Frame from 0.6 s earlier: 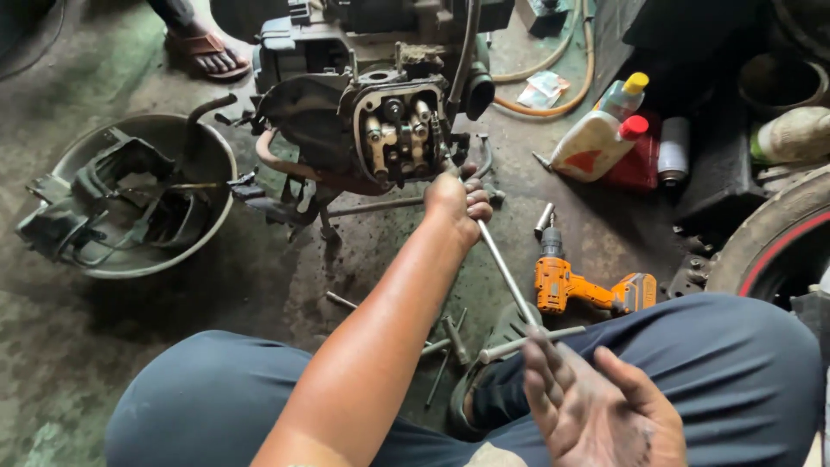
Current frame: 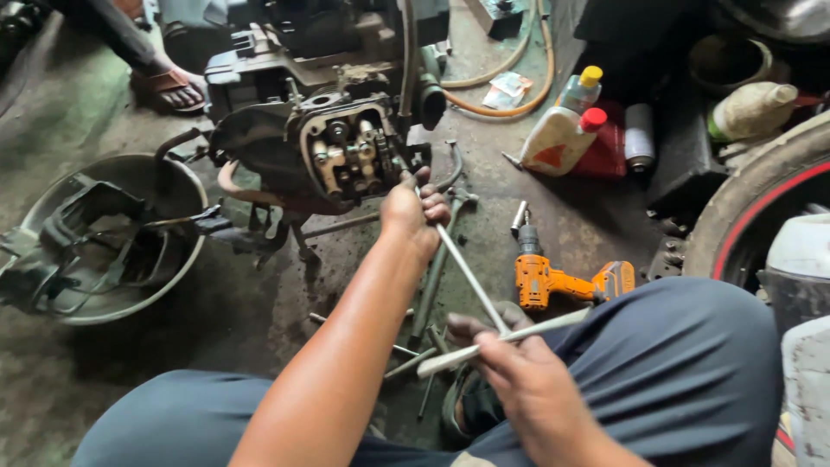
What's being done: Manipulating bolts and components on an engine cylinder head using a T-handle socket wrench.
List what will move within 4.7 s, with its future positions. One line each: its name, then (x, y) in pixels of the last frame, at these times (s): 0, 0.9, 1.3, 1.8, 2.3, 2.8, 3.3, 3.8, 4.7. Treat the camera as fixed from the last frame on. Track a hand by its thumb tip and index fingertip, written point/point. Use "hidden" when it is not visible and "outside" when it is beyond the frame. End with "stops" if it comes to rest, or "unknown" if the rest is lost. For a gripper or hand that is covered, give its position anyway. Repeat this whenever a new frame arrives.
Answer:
silver T-handle socket wrench: (464, 269) (461, 266) (461, 260) (458, 265) (456, 266) (455, 263) (454, 264) (441, 251) (427, 253)
left hand: (409, 172)/(422, 173) (407, 188)/(431, 198) (406, 186)/(429, 194) (408, 193)/(433, 200) (408, 191)/(432, 198) (400, 186)/(426, 190) (405, 184)/(428, 185) (435, 284)/(447, 316) (469, 346)/(457, 335)
right hand: (492, 341)/(472, 325) (487, 387)/(505, 312) (483, 341)/(497, 287) (492, 338)/(499, 295) (518, 307)/(510, 290) (491, 389)/(496, 325) (497, 367)/(486, 330) (484, 321)/(458, 293) (432, 279)/(414, 288)

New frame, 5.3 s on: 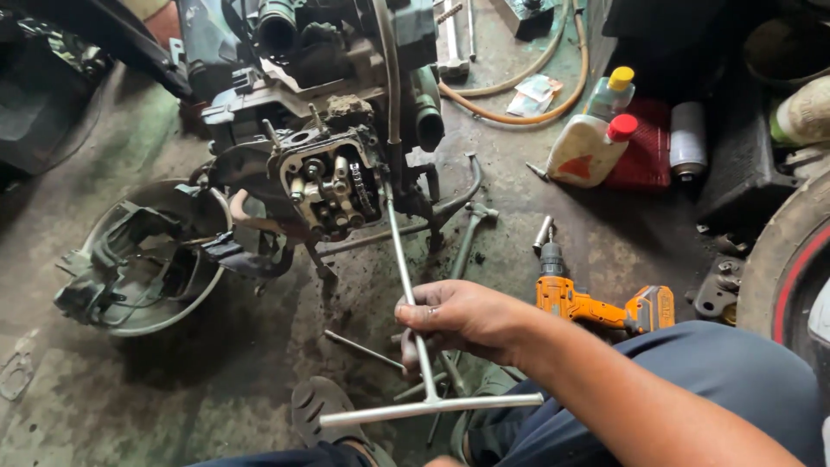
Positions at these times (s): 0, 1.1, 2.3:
left hand: (464, 403)/(511, 397) (406, 461)/(388, 432) (409, 256)/(415, 267)
right hand: (400, 309)/(400, 324) (398, 306)/(398, 315) (413, 321)/(398, 334)

